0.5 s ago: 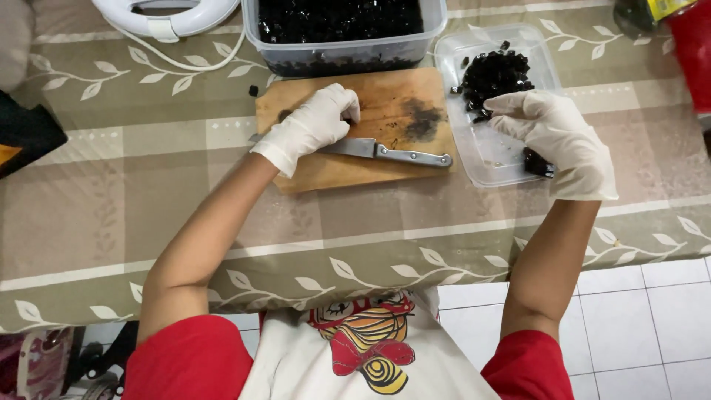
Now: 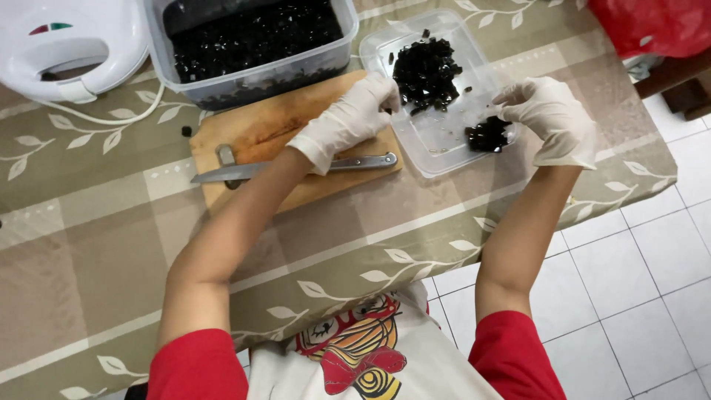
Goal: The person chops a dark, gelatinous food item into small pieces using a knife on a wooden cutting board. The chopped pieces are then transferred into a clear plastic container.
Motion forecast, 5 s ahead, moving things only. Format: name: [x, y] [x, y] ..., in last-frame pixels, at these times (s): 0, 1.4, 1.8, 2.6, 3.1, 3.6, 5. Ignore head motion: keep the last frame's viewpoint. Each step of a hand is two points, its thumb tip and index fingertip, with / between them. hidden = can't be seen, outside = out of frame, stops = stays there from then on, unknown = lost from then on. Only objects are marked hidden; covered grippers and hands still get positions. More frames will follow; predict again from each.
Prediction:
steel kitchen knife: [287, 169] [287, 169] [287, 169] [287, 169] [287, 169] [287, 169] [336, 165]
strip of black jelly: hidden [504, 113] [506, 118] [348, 134] [281, 139] [287, 139] [293, 138]
left hand: [381, 114]/[397, 111] [517, 114]/[494, 99] [515, 99]/[504, 89] [350, 141]/[342, 125] [284, 146]/[273, 134] [281, 152]/[271, 141] [297, 142]/[286, 132]
right hand: [506, 116]/[497, 105] [517, 111]/[510, 99] [501, 111]/[505, 102] [348, 141]/[342, 125] [284, 146]/[270, 131] [305, 136]/[293, 123] [370, 189]/[357, 168]

